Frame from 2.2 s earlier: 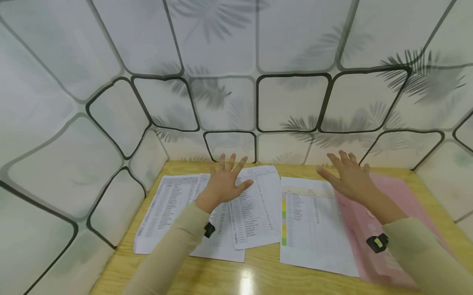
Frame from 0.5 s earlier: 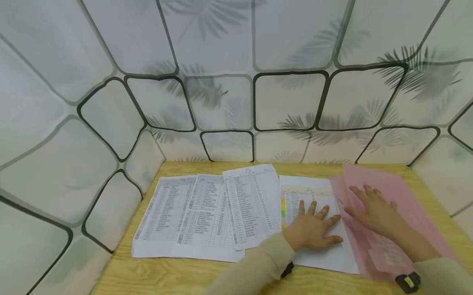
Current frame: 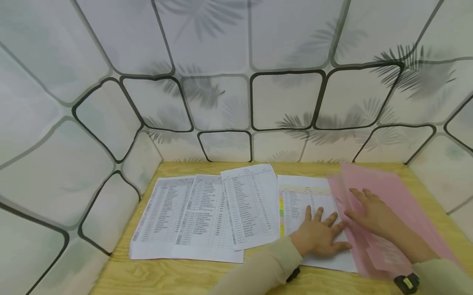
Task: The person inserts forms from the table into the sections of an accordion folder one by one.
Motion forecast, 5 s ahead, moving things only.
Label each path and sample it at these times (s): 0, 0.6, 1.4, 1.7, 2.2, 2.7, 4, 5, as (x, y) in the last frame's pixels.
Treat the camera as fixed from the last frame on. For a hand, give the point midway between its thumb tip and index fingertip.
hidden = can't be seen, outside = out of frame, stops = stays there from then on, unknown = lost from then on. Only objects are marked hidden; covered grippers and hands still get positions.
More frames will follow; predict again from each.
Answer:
right hand: (348, 200) (348, 204) (371, 188) (383, 183) (393, 179) (391, 179) stops

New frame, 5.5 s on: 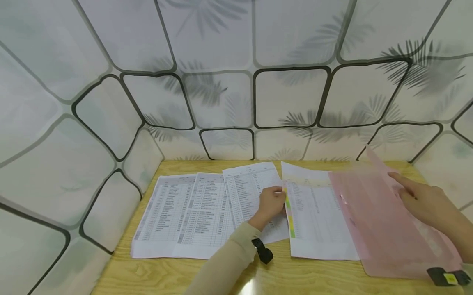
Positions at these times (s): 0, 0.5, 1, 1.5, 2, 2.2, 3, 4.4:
pink translucent accordion folder: (389, 219) (389, 219) (391, 219) (398, 218) stops
white form with yellow-green stripe: (316, 211) (313, 202) (323, 194) (342, 197) (352, 203) (357, 203) (364, 207) (372, 208)
left hand: (285, 190) (280, 182) (283, 176) (301, 176) (310, 180) (313, 181) (323, 183) (337, 189)

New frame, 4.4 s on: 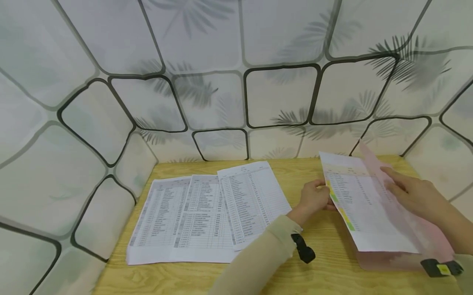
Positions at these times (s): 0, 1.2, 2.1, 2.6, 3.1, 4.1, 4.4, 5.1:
left hand: (331, 185) (346, 189) (347, 193) (351, 194) (350, 193) (331, 185) (312, 182) (265, 182)
right hand: (384, 173) (382, 173) (379, 171) (377, 174) (374, 181) stops

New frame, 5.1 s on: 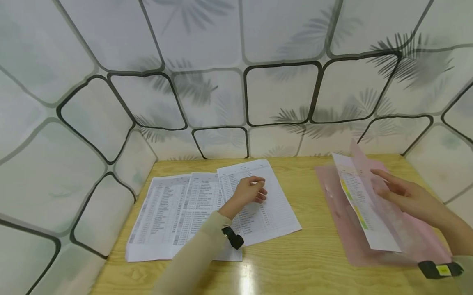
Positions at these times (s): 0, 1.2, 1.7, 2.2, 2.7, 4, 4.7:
left hand: (264, 181) (220, 186) (222, 188) (223, 188) (223, 187) (227, 184) (234, 180)

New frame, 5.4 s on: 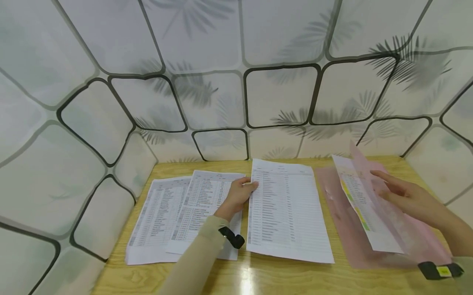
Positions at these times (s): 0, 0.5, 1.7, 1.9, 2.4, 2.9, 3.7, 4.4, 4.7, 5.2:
white printed form: (287, 208) (302, 210) (323, 204) (327, 204) (333, 211) (334, 213) (339, 206) (342, 209) (338, 208) (337, 205)
left hand: (258, 181) (271, 181) (288, 176) (292, 176) (299, 179) (298, 190) (305, 185) (310, 186) (304, 186) (304, 186)

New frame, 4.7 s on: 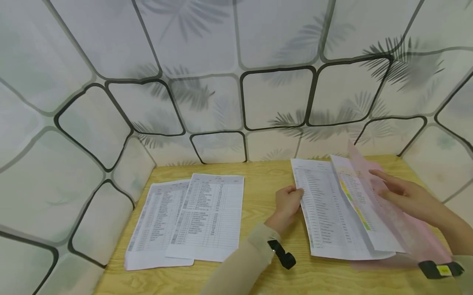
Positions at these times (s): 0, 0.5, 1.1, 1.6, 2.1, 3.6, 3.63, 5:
white printed form: (336, 208) (336, 205) (342, 205) (345, 206) (346, 206) (348, 208) stops
left hand: (302, 187) (303, 187) (310, 187) (316, 187) (316, 191) (328, 193) (328, 193) (318, 192)

